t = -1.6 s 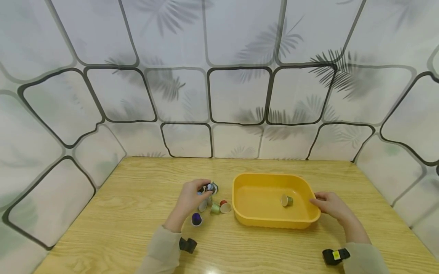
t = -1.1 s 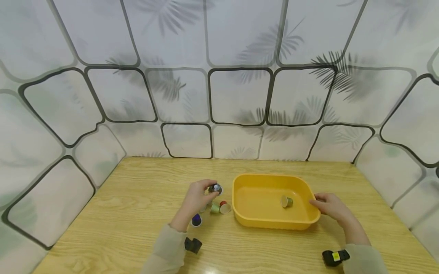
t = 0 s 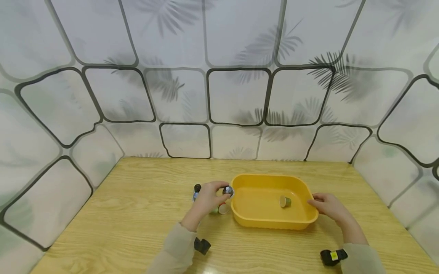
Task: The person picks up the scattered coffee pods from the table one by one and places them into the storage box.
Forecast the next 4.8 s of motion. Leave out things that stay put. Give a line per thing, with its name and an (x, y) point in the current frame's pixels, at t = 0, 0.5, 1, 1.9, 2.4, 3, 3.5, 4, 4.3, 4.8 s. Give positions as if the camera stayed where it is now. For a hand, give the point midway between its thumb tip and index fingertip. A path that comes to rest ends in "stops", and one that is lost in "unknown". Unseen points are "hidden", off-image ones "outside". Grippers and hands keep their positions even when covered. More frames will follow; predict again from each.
dark blue-grey coffee pod: (228, 191) (234, 192) (240, 193) (256, 196) (267, 198) (276, 199) (286, 200) (292, 205) (292, 213) (289, 215)
left hand: (230, 189) (236, 190) (242, 191) (257, 194) (268, 197) (279, 198) (289, 199) (295, 206) (294, 213) (290, 214)

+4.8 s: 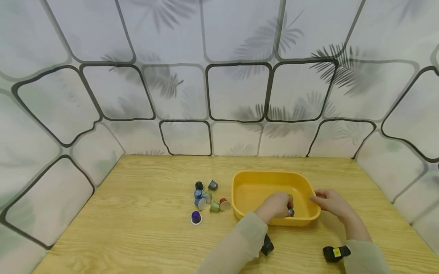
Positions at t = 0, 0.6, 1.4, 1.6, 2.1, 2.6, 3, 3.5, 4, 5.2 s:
left hand: (292, 211) (291, 210) (240, 191) (221, 190) (200, 193) (199, 194) (197, 194) (198, 199) (200, 206) (200, 210)

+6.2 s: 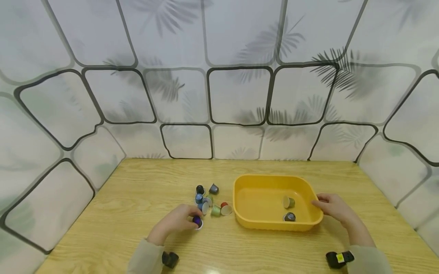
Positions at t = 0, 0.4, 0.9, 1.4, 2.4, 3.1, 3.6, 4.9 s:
shiny purple coffee pod: (198, 221) (197, 222) (197, 221) (197, 218) (198, 210) (201, 208) (212, 203) (245, 199)
left hand: (201, 221) (200, 221) (199, 221) (199, 216) (201, 210) (203, 206) (214, 202) (248, 197)

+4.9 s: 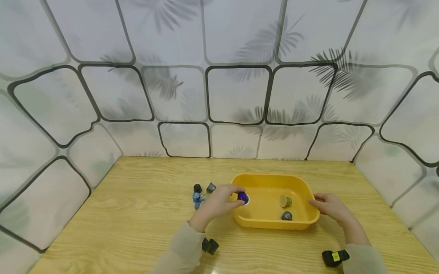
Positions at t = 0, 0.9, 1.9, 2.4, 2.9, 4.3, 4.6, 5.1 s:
shiny purple coffee pod: (243, 198) (261, 202) (266, 209) (266, 213) stops
left hand: (245, 197) (264, 201) (268, 207) (269, 212) (269, 214) (268, 212) (260, 202) (234, 199)

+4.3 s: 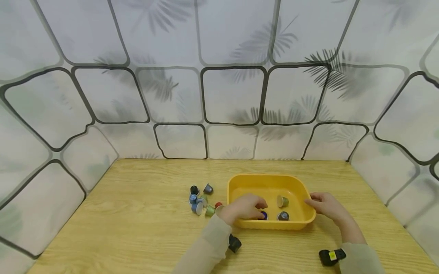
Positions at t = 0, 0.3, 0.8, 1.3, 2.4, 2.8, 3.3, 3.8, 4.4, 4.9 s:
left hand: (265, 212) (257, 202) (230, 200) (209, 199) (202, 200) (202, 204) (202, 205) (202, 205) (200, 207) (199, 208)

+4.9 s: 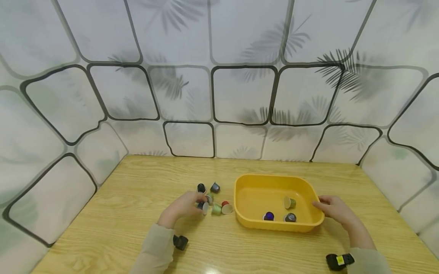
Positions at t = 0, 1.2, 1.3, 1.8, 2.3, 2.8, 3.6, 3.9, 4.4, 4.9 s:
blue coffee pod with silver lid: (204, 207) (202, 210) (202, 209) (203, 208) (204, 203) (205, 201) (206, 201) (209, 201) (217, 199) (225, 199)
left hand: (206, 206) (206, 211) (206, 211) (206, 208) (207, 204) (207, 200) (209, 201) (213, 201) (220, 199) (229, 198)

